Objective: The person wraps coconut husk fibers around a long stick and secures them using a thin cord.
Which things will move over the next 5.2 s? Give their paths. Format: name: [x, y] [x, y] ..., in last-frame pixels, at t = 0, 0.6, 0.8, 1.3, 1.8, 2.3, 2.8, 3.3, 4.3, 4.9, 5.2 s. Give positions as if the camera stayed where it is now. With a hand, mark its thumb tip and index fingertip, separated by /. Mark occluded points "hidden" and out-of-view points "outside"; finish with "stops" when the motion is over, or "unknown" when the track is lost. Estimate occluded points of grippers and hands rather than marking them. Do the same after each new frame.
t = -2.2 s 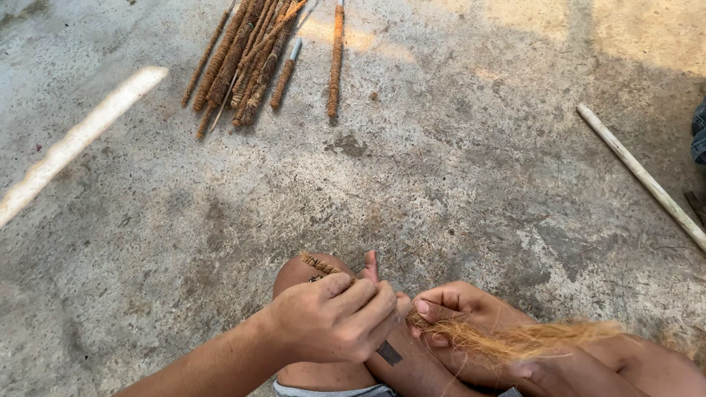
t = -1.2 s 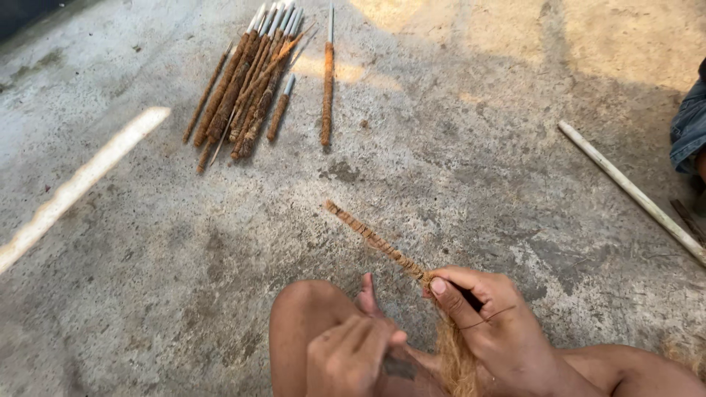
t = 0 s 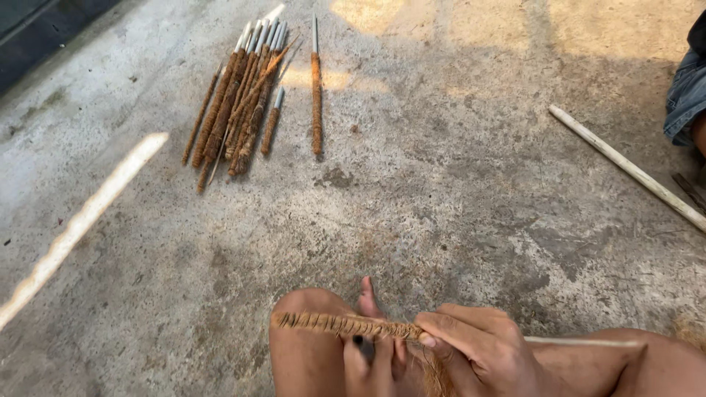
long thin stick wrapped in coconut fiber: [415, 331] [391, 311] [401, 299] [405, 304] [406, 314] [396, 380] [411, 355] [410, 296] [395, 379] [396, 335] [384, 325]
dark tube spool of thin cord: [364, 347] [424, 384] [400, 356] outside outside [425, 327] [392, 307] [384, 348] [414, 321] [351, 319] [350, 340]
bunch of coconut husk fibers: [437, 373] [450, 372] [455, 371] [455, 371] [456, 370] [446, 361] [437, 353] [429, 346] hidden [420, 366] [410, 361]
left hand: [393, 301]/[396, 333] [408, 317]/[391, 336] [404, 344]/[372, 357] [405, 362]/[379, 370] [394, 364]/[380, 368] [417, 342]/[383, 344] [429, 308]/[408, 338] [361, 299]/[366, 324] [432, 345]/[375, 350] [384, 323]/[392, 329] [390, 324]/[398, 320]
right hand: [421, 338]/[415, 319] [406, 324]/[400, 299] [410, 310]/[414, 293] [412, 310]/[419, 293] [426, 338]/[415, 304] [419, 371]/[408, 363] [421, 349]/[419, 331] [421, 306]/[415, 288] [407, 376]/[410, 358] [398, 341]/[406, 322] [399, 324]/[398, 310]

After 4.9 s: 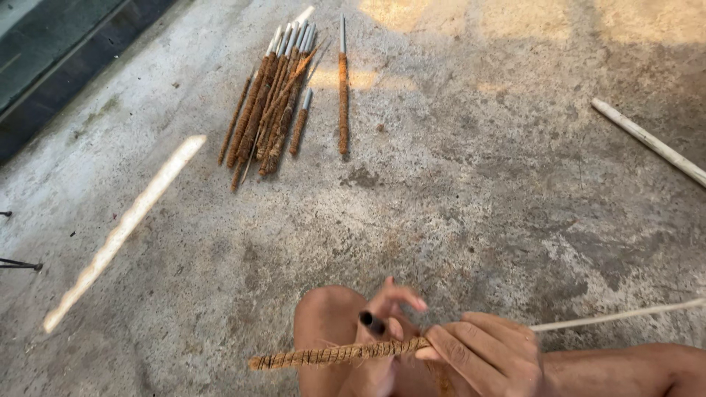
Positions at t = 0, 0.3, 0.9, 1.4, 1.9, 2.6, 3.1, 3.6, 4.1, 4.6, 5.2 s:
long thin stick wrapped in coconut fiber: [417, 344] [406, 332] [406, 321] [405, 317] [400, 312] [394, 316] [395, 312] [388, 310] [386, 318] [380, 309] [392, 300]
dark tube spool of thin cord: [373, 324] [371, 345] [366, 338] [377, 336] [367, 323] [358, 326] [358, 323] [354, 319] [359, 335] [354, 325] [348, 326]
bunch of coconut husk fibers: [441, 377] [430, 371] [412, 354] [400, 359] [405, 363] [396, 356] [397, 349] [390, 346] [391, 356] [405, 337] [416, 322]
left hand: [406, 330]/[415, 337] [412, 332]/[420, 328] [411, 319]/[414, 311] [402, 325]/[397, 316] [413, 317]/[397, 311] [396, 314]/[382, 321] [397, 314]/[387, 321] [385, 311]/[378, 328] [394, 315]/[389, 317] [386, 310]/[375, 319] [379, 307]/[368, 308]
right hand: [419, 350]/[428, 331] [421, 333]/[420, 318] [436, 335]/[435, 334] [435, 329]/[431, 319] [428, 321]/[431, 303] [420, 326]/[416, 312] [421, 319]/[426, 303] [413, 318]/[417, 306] [393, 337]/[374, 320] [400, 321]/[382, 288] [405, 315]/[400, 316]

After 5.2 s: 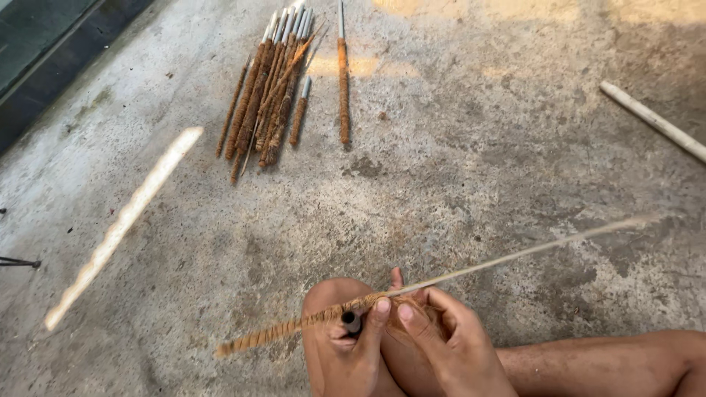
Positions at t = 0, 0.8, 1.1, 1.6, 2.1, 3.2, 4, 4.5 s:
long thin stick wrapped in coconut fiber: [395, 293] [406, 299] [402, 297] [395, 299] [377, 295] [378, 349] [407, 371] [417, 355]
dark tube spool of thin cord: [351, 322] [359, 312] [360, 315] [355, 317] [347, 306] [352, 366] [381, 385] [391, 367]
bunch of coconut husk fibers: [419, 314] [434, 342] [438, 348] [405, 288] [391, 300] [421, 351] [440, 374] [453, 368]
left hand: [382, 301]/[371, 303] [385, 300]/[397, 319] [381, 302]/[392, 315] [373, 300]/[378, 308] [365, 294]/[376, 318] [385, 349]/[385, 340] [401, 377]/[407, 359] [419, 363]/[423, 349]
right hand: [408, 308]/[402, 308] [422, 300]/[411, 303] [419, 319]/[401, 323] [485, 272]/[451, 257] [405, 335]/[387, 305] [408, 337]/[421, 349] [429, 371]/[439, 386] [463, 306]/[465, 285]

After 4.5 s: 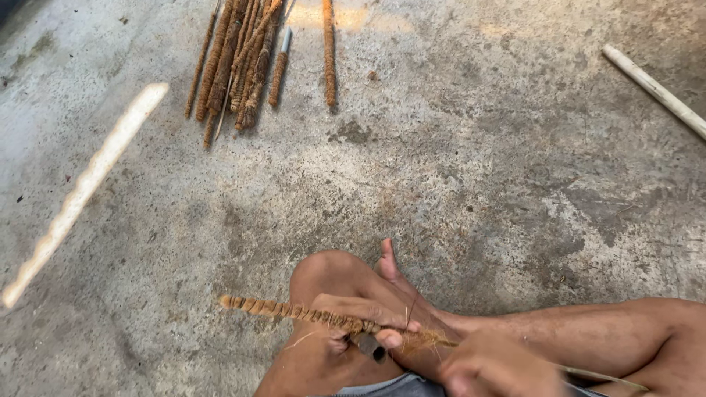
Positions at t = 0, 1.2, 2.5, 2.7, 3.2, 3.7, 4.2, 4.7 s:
long thin stick wrapped in coconut fiber: [397, 333] [399, 335] [410, 343] [410, 351] [407, 342] [401, 335] [420, 351] [419, 344]
dark tube spool of thin cord: [371, 346] [357, 341] [371, 347] [379, 367] [360, 344] [353, 335] [373, 358] [371, 348]
bunch of coconut husk fibers: [432, 342] [437, 359] [435, 336] [436, 353] [429, 351] [421, 348] [444, 354] [441, 345]
left hand: [400, 341]/[404, 327] [385, 339]/[395, 332] [401, 327]/[403, 334] [409, 367]/[411, 350] [396, 339]/[400, 325] [393, 328]/[397, 326] [411, 352]/[411, 336] [406, 336]/[412, 333]
right hand: [443, 281]/[446, 259] [513, 323]/[498, 282] [427, 318]/[428, 325] [412, 343]/[408, 342] [437, 288]/[433, 266] [428, 364]/[419, 338] [464, 358]/[463, 385] [453, 336]/[464, 337]

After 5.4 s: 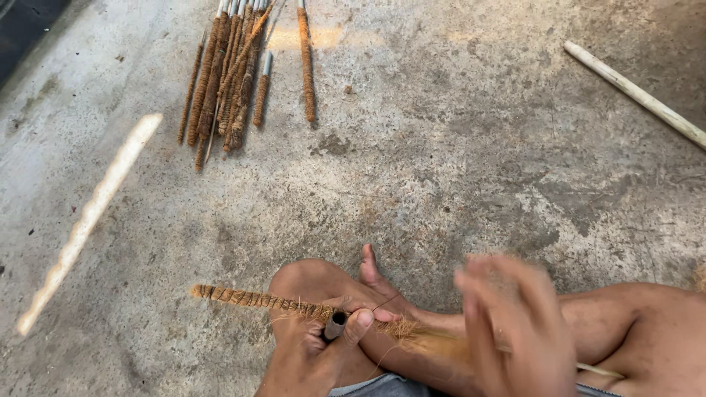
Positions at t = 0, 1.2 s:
long thin stick wrapped in coconut fiber: [382, 325] [346, 287]
dark tube spool of thin cord: [335, 324] [294, 324]
bunch of coconut husk fibers: [419, 337] [376, 294]
left hand: [372, 314]/[377, 321] [322, 290]/[331, 294]
right hand: [429, 282]/[429, 264] [389, 290]/[394, 307]

